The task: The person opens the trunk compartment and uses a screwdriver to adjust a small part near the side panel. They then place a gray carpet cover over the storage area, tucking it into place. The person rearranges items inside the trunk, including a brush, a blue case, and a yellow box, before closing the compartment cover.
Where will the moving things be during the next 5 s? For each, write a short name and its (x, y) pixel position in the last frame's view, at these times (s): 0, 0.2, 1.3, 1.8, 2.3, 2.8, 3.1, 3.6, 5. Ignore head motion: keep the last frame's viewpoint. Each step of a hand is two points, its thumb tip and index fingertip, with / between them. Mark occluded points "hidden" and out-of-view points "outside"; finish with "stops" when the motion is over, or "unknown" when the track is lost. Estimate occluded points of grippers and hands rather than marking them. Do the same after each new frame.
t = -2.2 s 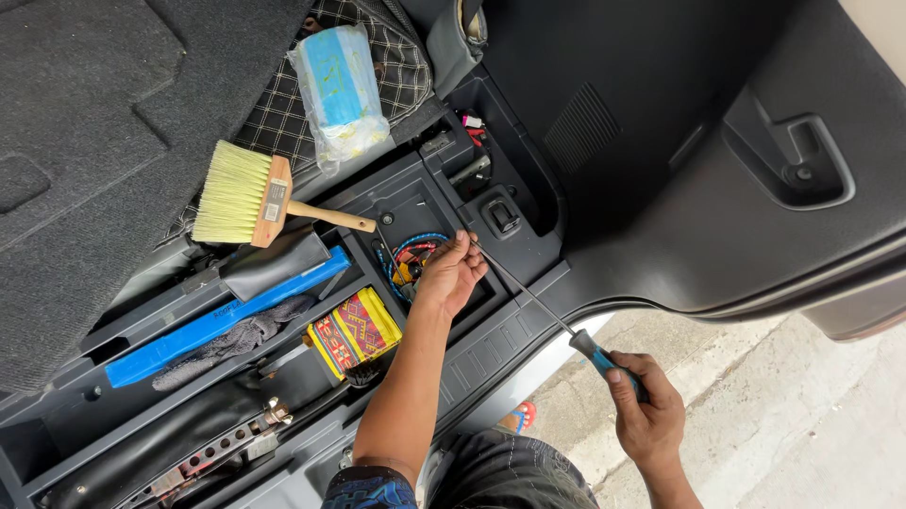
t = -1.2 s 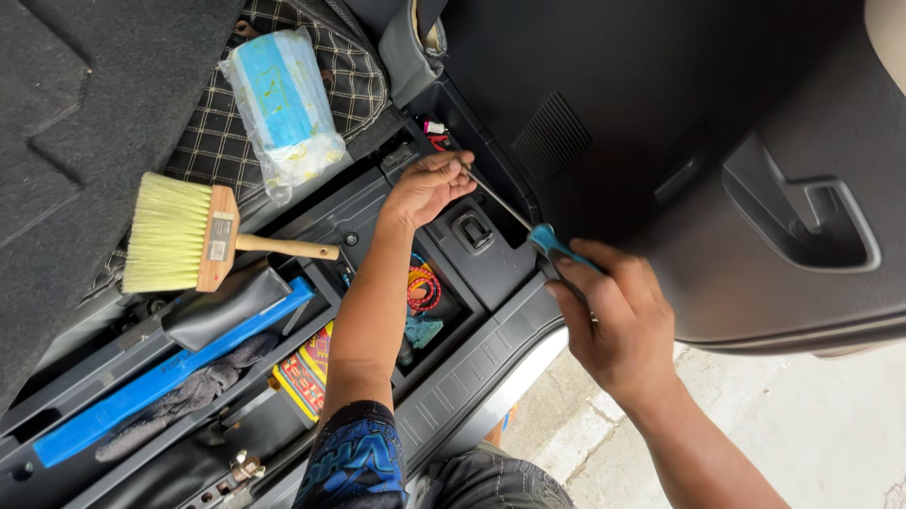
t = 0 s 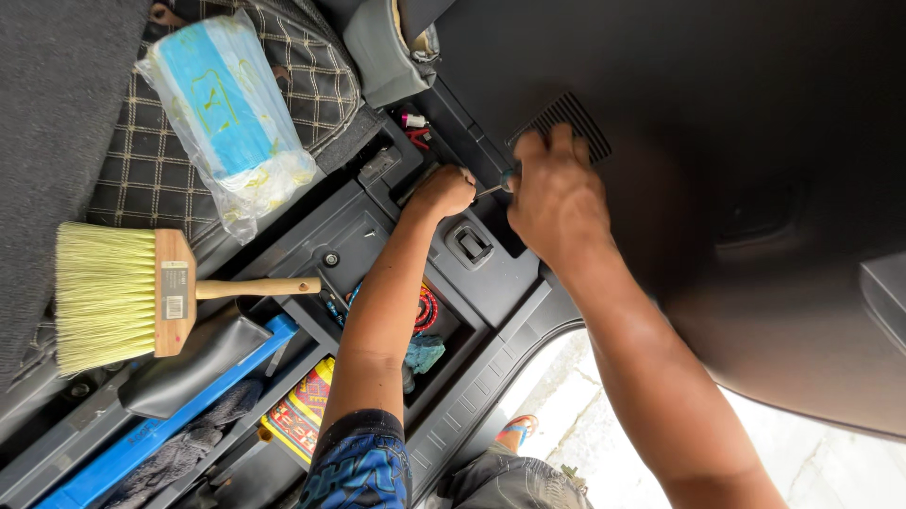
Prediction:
blue-handled long screwdriver: (507, 185) (504, 168) hidden hidden hidden hidden hidden hidden (479, 184)
left hand: (468, 184)/(472, 182) (482, 185)/(486, 175) (489, 183)/(464, 182) (483, 182)/(468, 169) (478, 195)/(458, 185) (463, 190)/(447, 201) (461, 194)/(446, 201) (464, 196)/(450, 200) (463, 191)/(454, 191)
right hand: (510, 176)/(529, 159) (513, 157)/(556, 129) (473, 173)/(498, 138) (490, 173)/(490, 124) (475, 186)/(465, 149) (496, 160)/(506, 111) (523, 170)/(529, 124) (501, 163)/(513, 124) (505, 177)/(515, 134)

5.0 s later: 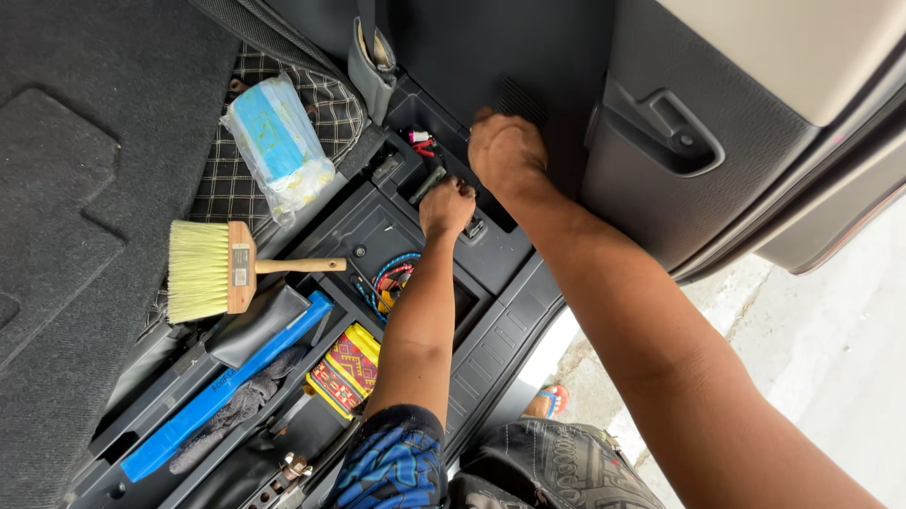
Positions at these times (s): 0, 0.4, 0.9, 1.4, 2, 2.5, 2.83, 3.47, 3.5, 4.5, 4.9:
left hand: (466, 180)/(462, 183) (372, 217)/(367, 203) (390, 228)/(386, 225) (394, 228)/(391, 227) (405, 210)/(404, 197) (438, 186)/(444, 178) (482, 216)/(452, 184) (447, 191)/(446, 179) (444, 190)/(447, 177) (466, 174)/(449, 159) (487, 155)/(472, 146)
right hand: (486, 155)/(490, 121) (469, 135)/(479, 121) (477, 148)/(470, 112) (464, 136)/(486, 110) (465, 137)/(455, 89) (471, 152)/(458, 110) (475, 149)/(454, 103) (481, 140)/(483, 106) (480, 138)/(484, 108) (466, 144)/(480, 119) (464, 145)/(493, 126)

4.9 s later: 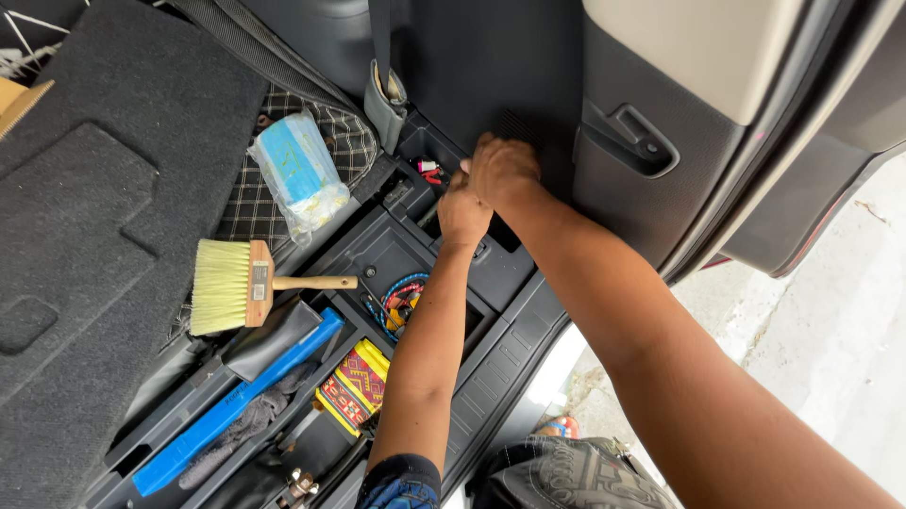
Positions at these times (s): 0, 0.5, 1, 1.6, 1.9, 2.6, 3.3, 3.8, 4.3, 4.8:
blue-handled long screwdriver: (480, 202) (480, 202) (480, 202) (485, 194) (492, 189) (484, 195) (482, 194) (482, 292) (554, 332) (573, 337)
left hand: (491, 180)/(477, 171) (449, 204)/(451, 192) (438, 214)/(437, 206) (436, 213)/(438, 208) (437, 214)/(439, 210) (438, 213)/(440, 212) (435, 240)/(438, 244) (386, 277)/(402, 272) (422, 268)/(436, 275) (444, 268)/(454, 283)
right hand: (470, 170)/(496, 153) (479, 177)/(480, 153) (475, 175)/(492, 146) (481, 159)/(512, 148) (478, 158)/(506, 144) (482, 160)/(512, 147) (474, 165)/(506, 174) (510, 318)/(512, 285) (604, 369)/(597, 337) (637, 379)/(619, 358)

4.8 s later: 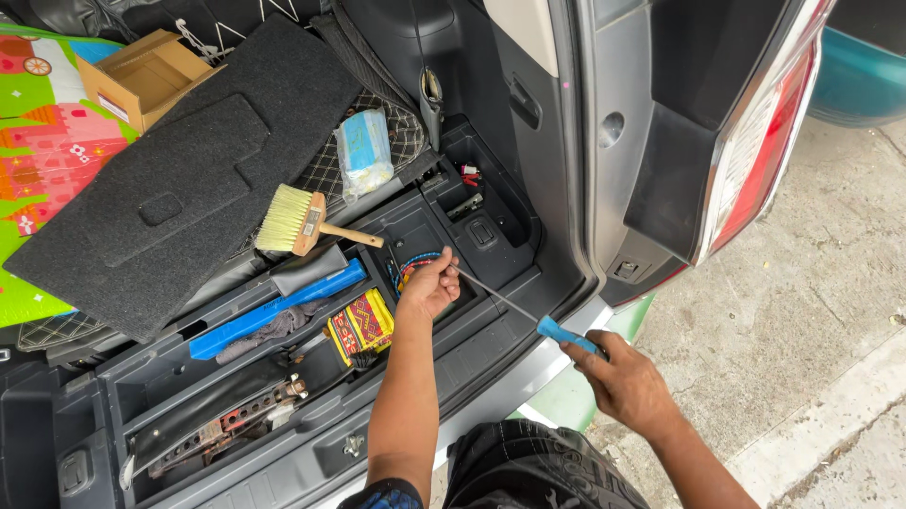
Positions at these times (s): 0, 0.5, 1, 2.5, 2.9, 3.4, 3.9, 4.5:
blue-handled long screwdriver: (538, 322) (519, 304) (492, 220) (462, 139) (464, 133) (457, 126) (459, 135) (455, 141)
small white and pink tube: (469, 170) (469, 170) (463, 170) hidden hidden hidden (483, 196) (483, 196)
left hand: (448, 245)/(455, 260) (430, 238)/(463, 244) (498, 184)/(484, 162) (523, 202)/(503, 198) (514, 213)/(500, 203) (487, 176)/(482, 173) (471, 151)/(469, 152) (469, 152)/(467, 153)
right hand: (578, 364)/(565, 340) (545, 349)/(551, 319) (506, 264)/(513, 237) (465, 131)/(465, 130) (479, 114)/(488, 105) (461, 109)/(463, 101) (464, 109)/(470, 105) (456, 123)/(466, 115)

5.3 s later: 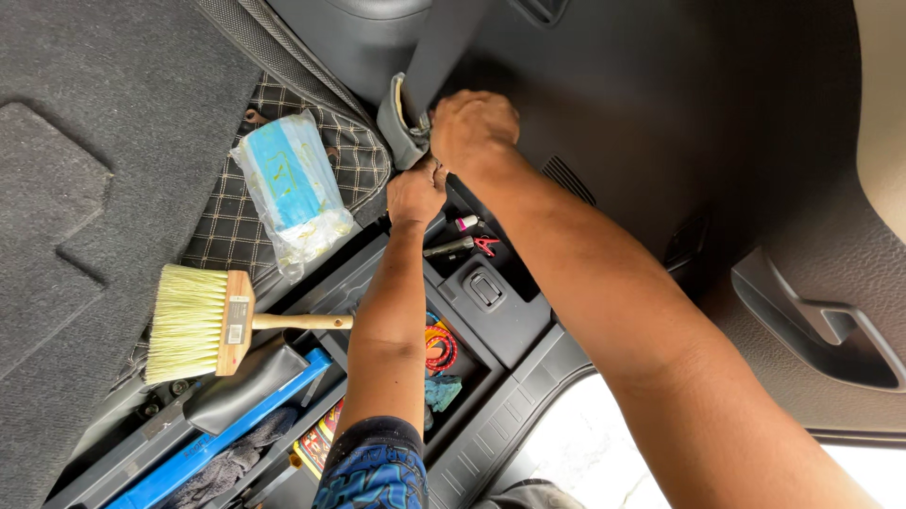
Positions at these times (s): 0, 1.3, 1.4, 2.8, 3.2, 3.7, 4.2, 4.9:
plastic pack of blue face masks: (294, 189) (294, 189) (294, 189) (294, 189) (294, 189) (294, 189) (271, 187) (249, 187)
rusty wrench: (255, 119) (255, 119) (255, 119) (255, 119) (255, 119) (255, 119) (295, 156) (347, 205)
left hand: (444, 166)/(437, 164) (442, 166)/(437, 165) (443, 166)/(438, 166) (443, 170)/(440, 166) (438, 174)/(437, 166) (439, 176)/(437, 175) (342, 139)/(321, 139) (379, 226)/(339, 209)
right hand: (430, 131)/(455, 128) (446, 163)/(455, 128) (446, 150)/(452, 123) (438, 140)/(470, 120) (446, 142)/(464, 120) (447, 159)/(456, 133) (445, 140)/(448, 116) (430, 172)/(458, 159)

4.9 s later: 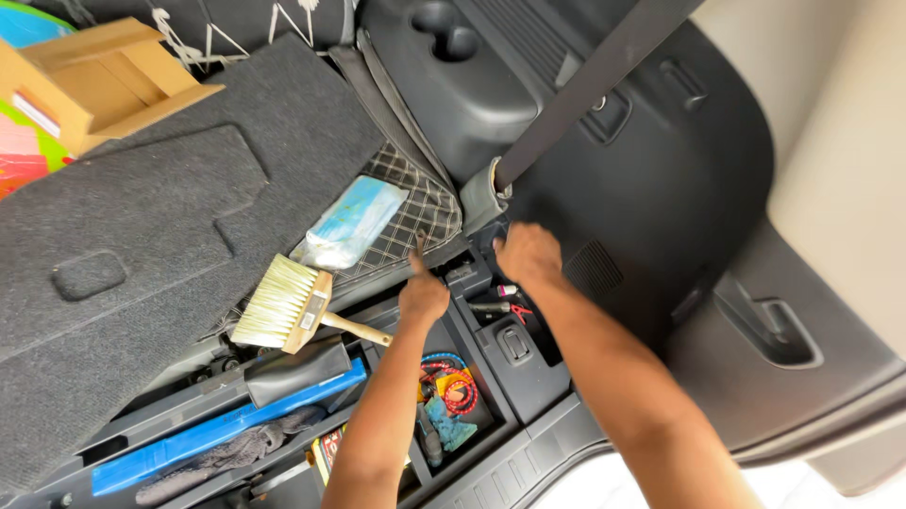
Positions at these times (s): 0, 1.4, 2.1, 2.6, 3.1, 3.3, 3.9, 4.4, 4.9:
blue-handled long screwdriver: (500, 236) outside outside stops
rusty wrench: (419, 254) outside outside outside outside outside outside hidden hidden
black-handled screwdriver: (423, 420) (423, 420) (423, 420) (423, 420) (410, 400) (413, 401) (504, 490) (448, 490) (449, 492)
left hand: (437, 280)/(408, 259) outside outside outside outside outside outside outside outside
right hand: (494, 241)/(517, 238) (526, 503)/(507, 471) outside (420, 412)/(433, 407) (405, 406)/(428, 390) (402, 398)/(418, 389) (520, 492)/(511, 477) (473, 501)/(469, 479) outside/(485, 503)

